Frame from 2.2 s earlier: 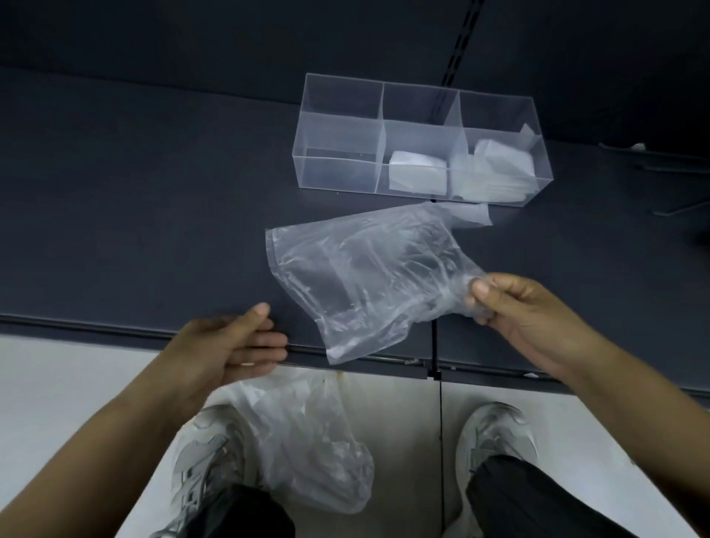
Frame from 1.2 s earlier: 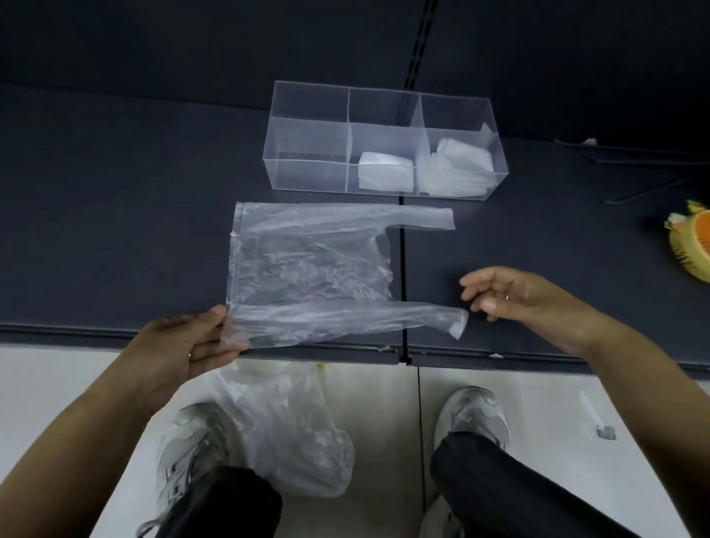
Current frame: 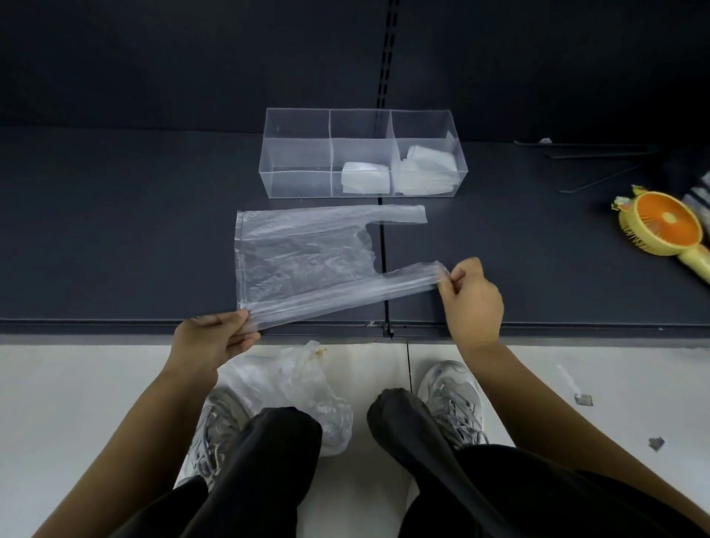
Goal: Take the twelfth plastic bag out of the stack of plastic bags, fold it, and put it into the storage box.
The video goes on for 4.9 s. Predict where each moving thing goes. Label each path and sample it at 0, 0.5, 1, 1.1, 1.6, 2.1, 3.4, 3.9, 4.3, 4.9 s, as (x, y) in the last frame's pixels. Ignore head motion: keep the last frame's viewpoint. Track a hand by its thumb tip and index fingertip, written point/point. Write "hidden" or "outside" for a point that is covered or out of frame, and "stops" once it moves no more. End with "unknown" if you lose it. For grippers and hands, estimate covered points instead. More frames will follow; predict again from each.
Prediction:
translucent plastic bag: (313, 263) (315, 267) (316, 271) (312, 271) (322, 272) (309, 269) (300, 255) (306, 256) (303, 259) (300, 264)
left hand: (246, 311)/(247, 314) (249, 308)/(248, 313) (221, 279)/(225, 295) (248, 262)/(248, 250) (283, 272)/(265, 235) (279, 347)/(273, 300) (230, 233)/(230, 244) (257, 244)/(260, 226) (292, 285)/(269, 243) (259, 294)/(222, 254)
right hand: (440, 269)/(456, 279) (446, 267)/(442, 278) (449, 264)/(460, 243) (358, 247)/(360, 222) (401, 227)/(424, 203) (315, 305)/(322, 264) (405, 227)/(408, 235) (401, 229)/(409, 231) (344, 238)/(342, 211) (362, 271)/(366, 232)

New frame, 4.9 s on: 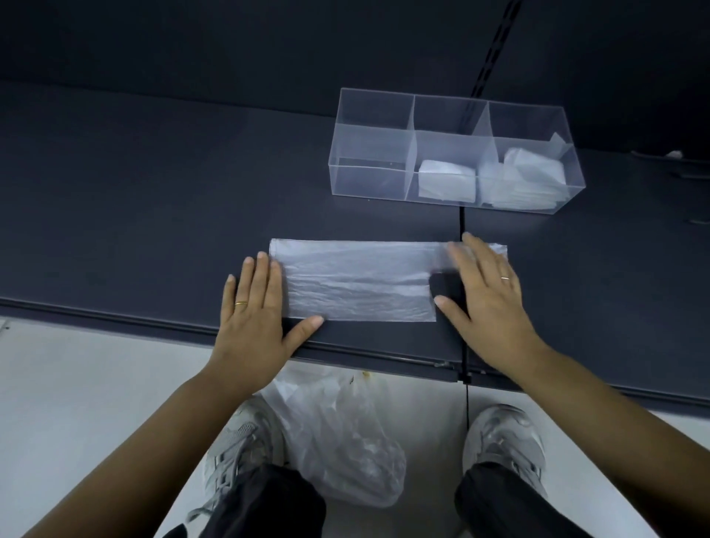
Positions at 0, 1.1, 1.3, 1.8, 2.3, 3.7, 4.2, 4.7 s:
translucent plastic bag: (364, 278) (373, 278) (371, 278) (371, 270) (375, 270) (381, 267) (404, 298) (404, 272)
left hand: (319, 315)/(277, 257) (323, 309)/(327, 299) (312, 307)/(316, 297) (312, 304)/(312, 301) (274, 260)/(275, 257) (371, 318)/(355, 272) (491, 399)/(473, 300) (429, 279)/(439, 292)
right hand: (437, 296)/(446, 249) (416, 300)/(419, 296) (366, 337)/(387, 282) (408, 289)/(401, 287) (426, 252)/(424, 263) (495, 257)/(495, 259) (524, 354)/(522, 338) (476, 245)/(420, 287)

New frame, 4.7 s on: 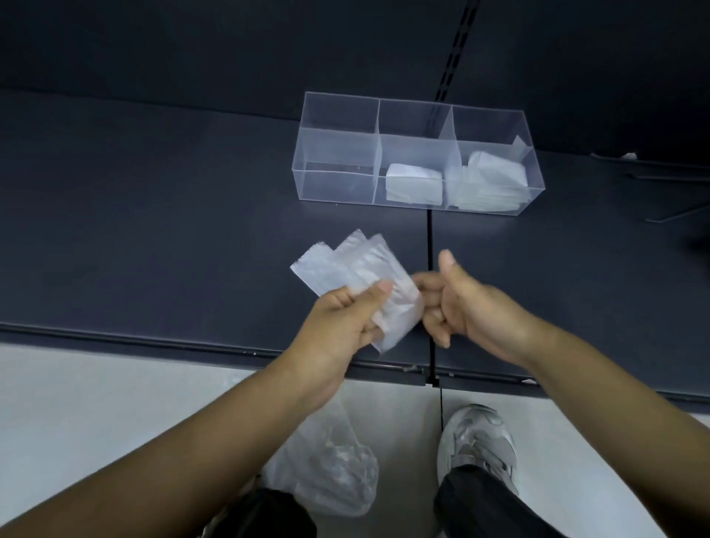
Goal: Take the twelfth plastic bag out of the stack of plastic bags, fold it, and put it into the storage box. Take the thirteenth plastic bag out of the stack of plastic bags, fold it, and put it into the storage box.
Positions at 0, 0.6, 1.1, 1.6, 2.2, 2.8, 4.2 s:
translucent plastic bag: (368, 277) (363, 302) (358, 302) (353, 291) (354, 290) (352, 291) (402, 175)
left hand: (391, 284)/(404, 297) (313, 250)/(311, 228) (361, 345)/(383, 315) (333, 279)/(346, 290) (358, 312)/(340, 255) (365, 304)/(315, 241) (321, 320)/(304, 276)
right hand: (436, 249)/(385, 292) (403, 321)/(405, 309) (413, 320)/(409, 283) (369, 295)/(375, 298) (361, 299)/(376, 299) (373, 288)/(378, 274) (381, 241)/(386, 242)

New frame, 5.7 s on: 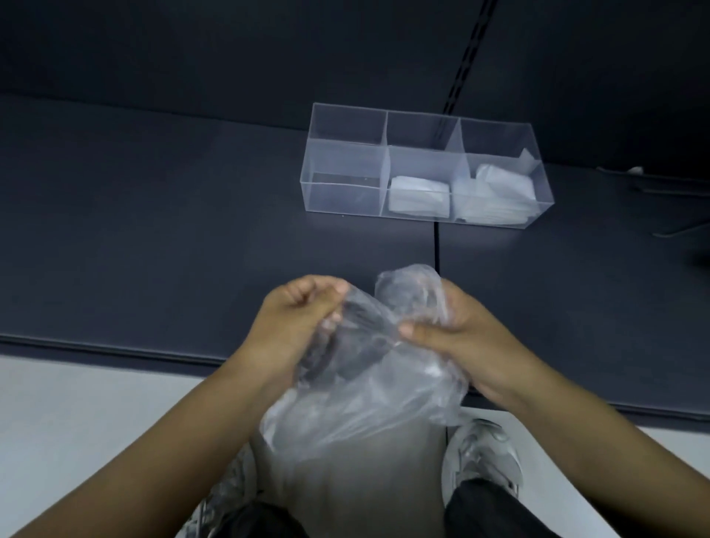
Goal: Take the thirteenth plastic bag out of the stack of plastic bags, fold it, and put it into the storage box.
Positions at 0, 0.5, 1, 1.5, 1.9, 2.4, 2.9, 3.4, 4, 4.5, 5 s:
translucent plastic bag: (366, 366) (328, 284) (317, 264) (311, 284) (349, 339) (322, 345) (298, 343) (290, 339) (326, 304) (327, 302) (333, 299)
left hand: (342, 283)/(348, 291) (225, 255)/(218, 260) (326, 196)/(312, 201) (305, 206)/(305, 229) (257, 258)/(251, 276) (282, 233)/(287, 249) (238, 240)/(239, 254) (232, 222)/(232, 236) (224, 223)/(236, 238) (260, 367)/(268, 380) (249, 360)/(257, 369)
right hand: (398, 330)/(397, 285) (495, 235)/(489, 223) (363, 198)/(375, 178) (369, 236)/(365, 218) (413, 199)/(414, 215) (400, 233)/(406, 233) (416, 252)/(414, 265) (405, 254)/(414, 248) (485, 230)/(473, 247) (452, 381)/(448, 384) (463, 362)/(483, 364)

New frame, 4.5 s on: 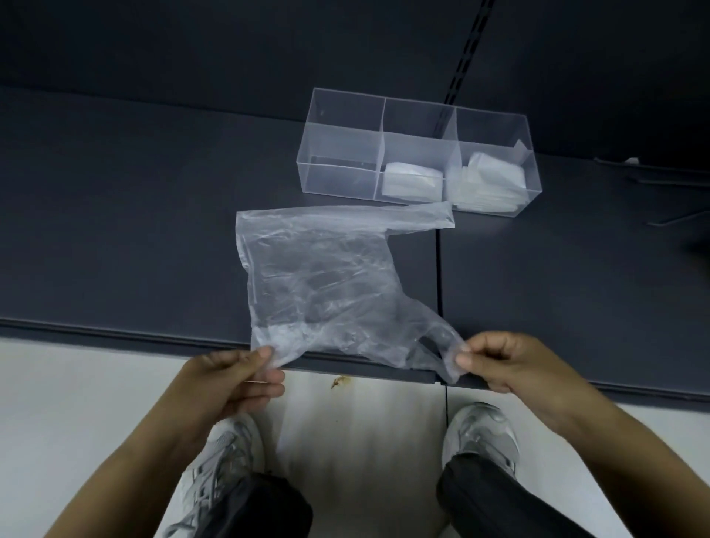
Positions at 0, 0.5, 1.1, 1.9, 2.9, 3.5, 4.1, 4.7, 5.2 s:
translucent plastic bag: (333, 286) (338, 284) (344, 286) (365, 299) (344, 295) (329, 274) (322, 275) (324, 278) (340, 271)
left hand: (269, 348)/(276, 361) (258, 342)/(265, 351) (272, 349)/(277, 360) (316, 254)/(297, 219) (290, 367)/(302, 353) (241, 240)/(241, 259) (316, 302)/(303, 255) (251, 292)/(215, 242) (316, 313)/(316, 281)
right hand: (452, 360)/(449, 364) (463, 343)/(482, 344) (497, 314)/(495, 295) (323, 270)/(319, 231) (380, 350)/(377, 346) (452, 250)/(451, 268) (328, 284)/(323, 241) (394, 292)/(398, 247) (402, 295)/(402, 300)

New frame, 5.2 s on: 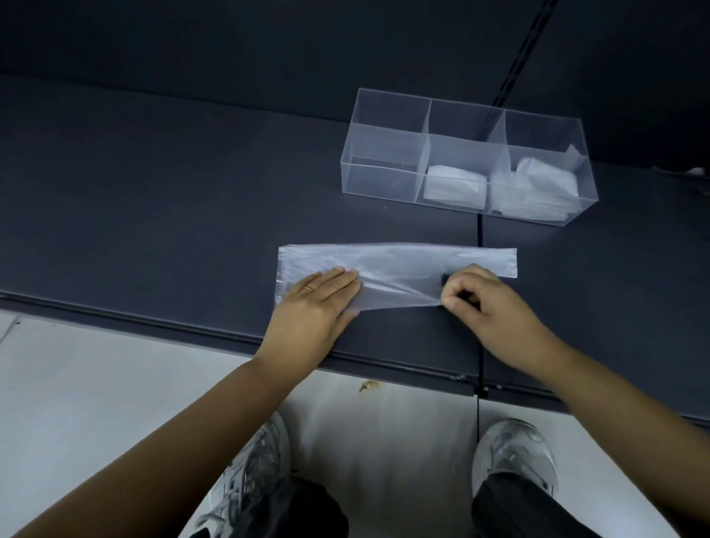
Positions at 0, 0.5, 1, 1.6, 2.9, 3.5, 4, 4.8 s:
translucent plastic bag: (379, 274) (391, 276) (393, 274) (393, 269) (396, 299) (398, 299) (395, 283) (388, 278)
left hand: (352, 315)/(353, 282) (341, 309)/(349, 299) (333, 281)/(335, 262) (389, 321)/(377, 279) (350, 250)/(363, 249) (401, 355)/(416, 326) (384, 281)/(382, 304) (393, 301)/(367, 247)
right hand: (443, 302)/(443, 307) (426, 300)/(422, 297) (431, 262)/(444, 275) (498, 270)/(507, 266) (434, 322)/(432, 315) (445, 322)/(435, 315) (411, 297)/(416, 299) (390, 289)/(412, 277)

